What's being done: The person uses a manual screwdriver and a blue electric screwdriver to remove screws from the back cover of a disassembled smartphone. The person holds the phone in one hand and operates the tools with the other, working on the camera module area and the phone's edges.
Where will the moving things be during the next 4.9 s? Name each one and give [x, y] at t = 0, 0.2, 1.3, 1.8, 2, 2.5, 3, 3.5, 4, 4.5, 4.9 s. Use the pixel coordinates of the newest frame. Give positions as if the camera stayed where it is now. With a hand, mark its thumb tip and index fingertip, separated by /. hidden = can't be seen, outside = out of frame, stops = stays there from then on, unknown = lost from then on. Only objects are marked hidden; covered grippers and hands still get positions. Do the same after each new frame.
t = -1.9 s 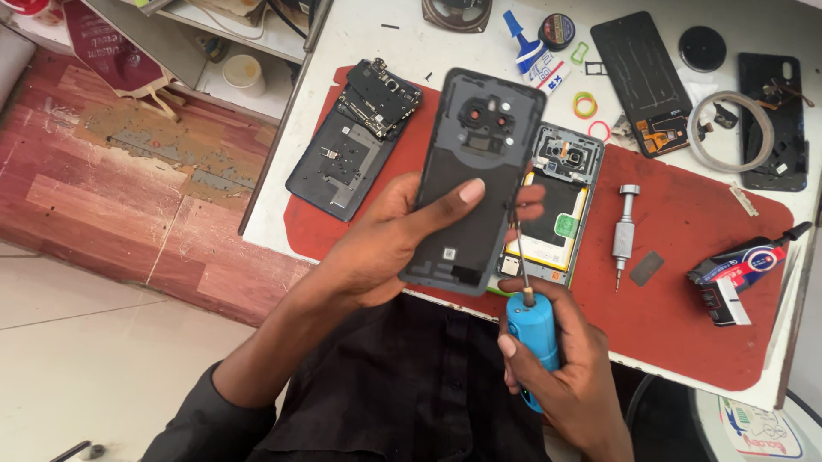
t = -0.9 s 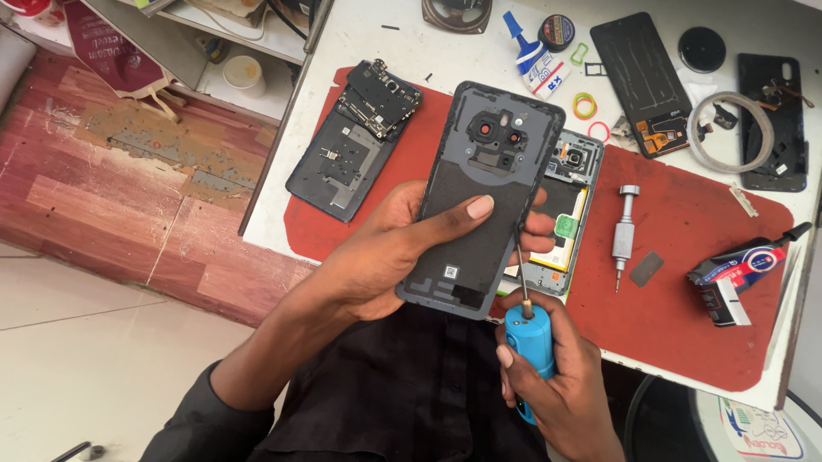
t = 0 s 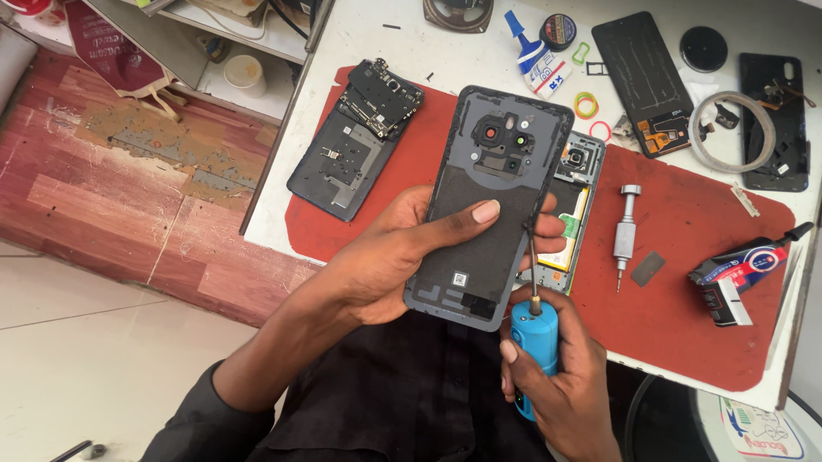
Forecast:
dark gray phone back cover: [488, 208] [485, 208] [492, 209] [454, 186] [492, 203] [458, 197] [320, 108] [528, 188] [604, 262] [488, 190] [481, 186]
blue electric screwdriver: [534, 352] [534, 353] [527, 354] [550, 345] [523, 338] [510, 323] [509, 350] [675, 325] [662, 305] [755, 428] [536, 347]
left hand: [490, 209]/[533, 201] [489, 206]/[533, 201] [493, 206]/[538, 202] [481, 202]/[481, 131] [524, 238]/[547, 226] [501, 229]/[526, 212] [464, 204]/[472, 198] [545, 244]/[573, 226] [572, 307]/[602, 263] [513, 204]/[455, 59] [502, 204]/[510, 123]
right hand: [502, 343]/[511, 301] [502, 343]/[510, 300] [498, 341]/[508, 298] [517, 333]/[529, 289] [499, 326]/[511, 280] [475, 316]/[513, 271] [476, 342]/[506, 301] [618, 292]/[714, 279] [599, 276]/[699, 257] [710, 330]/[749, 263] [503, 343]/[519, 275]

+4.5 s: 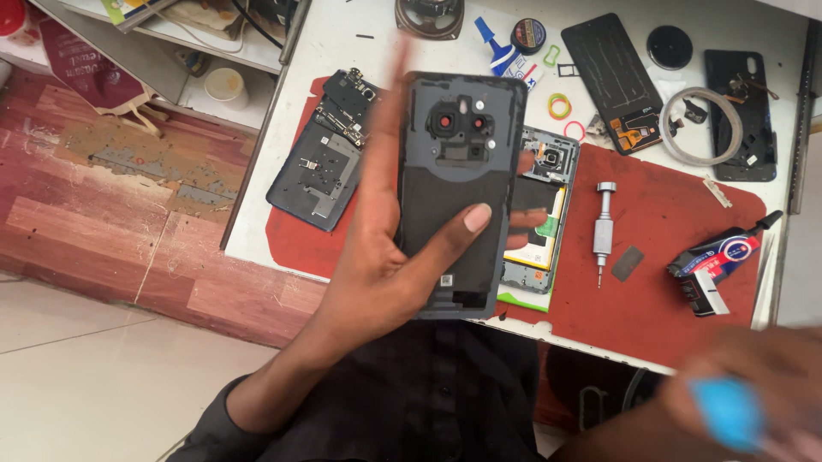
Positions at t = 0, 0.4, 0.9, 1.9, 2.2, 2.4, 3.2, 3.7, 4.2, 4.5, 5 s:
dark gray phone back cover: [459, 196] [453, 192] [454, 192] [449, 207] [452, 208] [449, 207] [459, 221] [455, 221] [455, 229] [450, 223] [446, 222]
blue electric screwdriver: [728, 413] [521, 346] [516, 348] [518, 352] [512, 358] stops
left hand: [482, 209]/[419, 73] [472, 209]/[478, 131] [475, 206]/[481, 139] [477, 218]/[500, 170] [472, 201]/[513, 166] [473, 200]/[512, 167] [479, 213]/[516, 192] [475, 218]/[514, 180] [482, 228]/[519, 193] [476, 221]/[513, 187] [477, 227]/[515, 182]
right hand: [680, 320]/[716, 254] [488, 344]/[502, 276] [485, 340]/[486, 292] [485, 343]/[493, 299] [480, 347]/[484, 305] [480, 345]/[481, 303] [480, 342]/[485, 296] [480, 340]/[485, 297] [483, 338]/[488, 302] [480, 345]/[485, 308] [486, 355]/[492, 294]

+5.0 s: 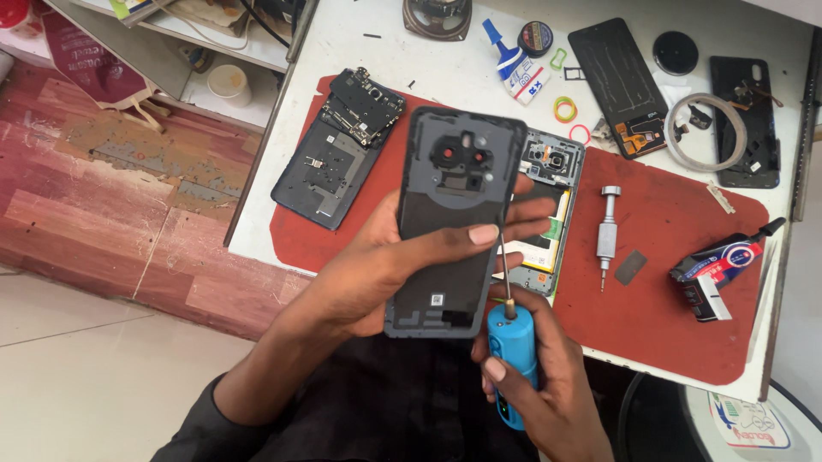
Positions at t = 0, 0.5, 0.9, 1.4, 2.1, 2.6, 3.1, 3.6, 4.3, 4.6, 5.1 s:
dark gray phone back cover: [453, 222] [449, 224] [455, 231] [456, 232] [456, 240] [457, 245] [448, 244] [453, 274] [447, 269] stops
blue electric screwdriver: [512, 358] [509, 362] [508, 359] [510, 357] [518, 353] [526, 350] [587, 345] [541, 344] [539, 351] [536, 350] [531, 352]
left hand: [485, 227]/[521, 184] [484, 229]/[520, 207] [486, 232]/[520, 210] [485, 231]/[521, 210] [484, 240]/[525, 220] [483, 246]/[522, 224] [478, 259]/[520, 211] [474, 203]/[536, 182] [459, 178]/[531, 191] [455, 176]/[527, 188] [451, 177]/[526, 188]
right hand: [487, 356]/[493, 296] [479, 354]/[483, 303] [479, 349]/[485, 302] [480, 346]/[490, 296] [487, 343]/[495, 299] [495, 343]/[508, 296] [554, 329]/[571, 280] [512, 353]/[522, 284] [512, 356]/[517, 291] [505, 351]/[513, 291] [498, 348]/[503, 292]

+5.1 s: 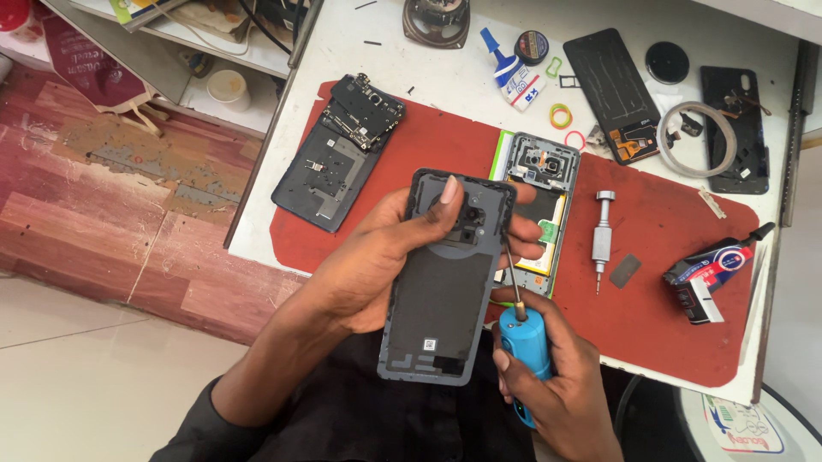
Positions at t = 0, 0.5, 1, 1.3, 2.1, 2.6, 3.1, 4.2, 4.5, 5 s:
dark gray phone back cover: [444, 276] [441, 273] [447, 275] [449, 277] [454, 282] [450, 277] [456, 279] [459, 282] stops
left hand: [452, 183]/[523, 195] [444, 182]/[516, 195] [448, 184]/[519, 197] [449, 184]/[521, 200] [460, 191]/[527, 205] [456, 189]/[520, 202] [465, 191]/[527, 204] [469, 197]/[531, 206] stops
right hand: [495, 353]/[499, 298] [495, 357]/[497, 302] [486, 351]/[494, 301] [486, 347]/[496, 301] [490, 348]/[498, 301] [487, 347]/[495, 300] [489, 343]/[494, 300] [490, 340]/[500, 294] [493, 336]/[504, 292] [495, 335]/[507, 293]

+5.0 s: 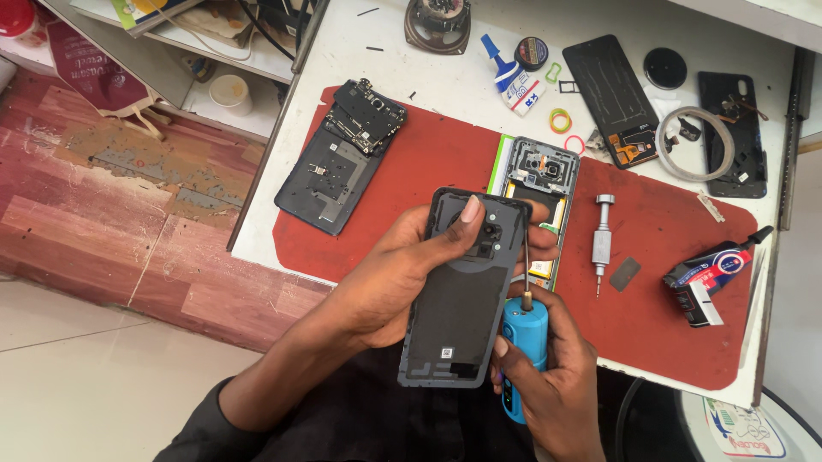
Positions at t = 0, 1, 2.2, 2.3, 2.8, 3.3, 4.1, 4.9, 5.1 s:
dark gray phone back cover: [464, 287] [454, 292] [449, 285] [449, 287] [452, 290] [449, 292] [427, 292] [433, 343] [431, 337]
blue electric screwdriver: [525, 350] [536, 348] [543, 340] [544, 342] [547, 341] [557, 337] [577, 340] [611, 332] [582, 330]
left hand: [474, 202]/[535, 213] [476, 213]/[532, 229] [478, 208]/[531, 224] [477, 207]/[531, 225] [480, 212]/[534, 227] [478, 222]/[520, 230] [481, 226]/[516, 241] [519, 299]/[554, 252] [466, 235]/[532, 237]
right hand: [496, 337]/[508, 295] [504, 340]/[525, 294] [509, 336]/[529, 281] [511, 337]/[531, 281] [514, 338]/[535, 283] [522, 339]/[545, 283] [541, 342]/[561, 279] [555, 329]/[593, 275] [547, 311]/[574, 264]

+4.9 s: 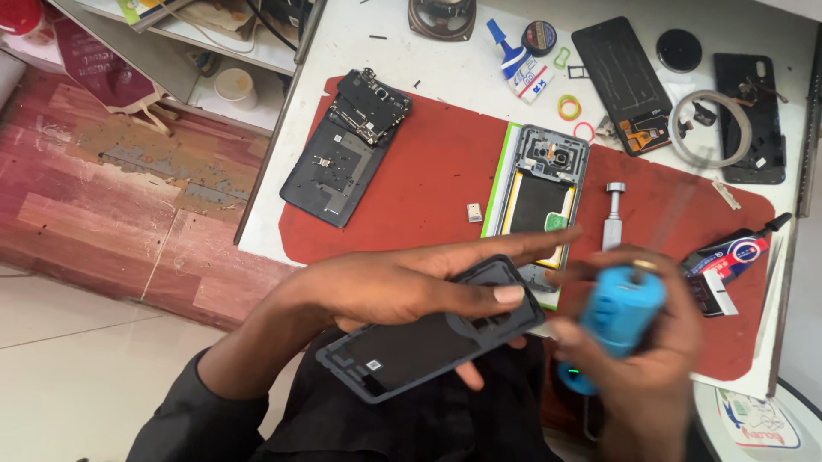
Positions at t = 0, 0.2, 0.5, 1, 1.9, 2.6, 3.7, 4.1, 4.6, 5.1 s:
dark gray phone back cover: [430, 334] [428, 329] [443, 210] [386, 120] [418, 128] [415, 134] [404, 135] [401, 136] [400, 135] [387, 136]
blue electric screwdriver: [614, 321] [583, 319] [563, 315] [471, 377] [467, 379] [479, 374] [474, 379] [477, 378] [477, 377] [490, 372]
left hand: [516, 288]/[554, 240] [459, 223]/[531, 225] [509, 329]/[510, 188] [386, 105]/[470, 86] [416, 98]/[488, 125] [415, 103]/[478, 135] [411, 110]/[466, 137] [411, 111]/[463, 139] [409, 110]/[462, 140] [397, 115]/[457, 147]
right hand: [556, 318]/[596, 263] [547, 300]/[575, 252] [544, 273]/[566, 238] [444, 396]/[445, 328] [438, 378]/[436, 328] [448, 372]/[450, 324] [442, 375]/[446, 328] [443, 371]/[448, 328] [444, 369]/[450, 325] [456, 363]/[463, 319]

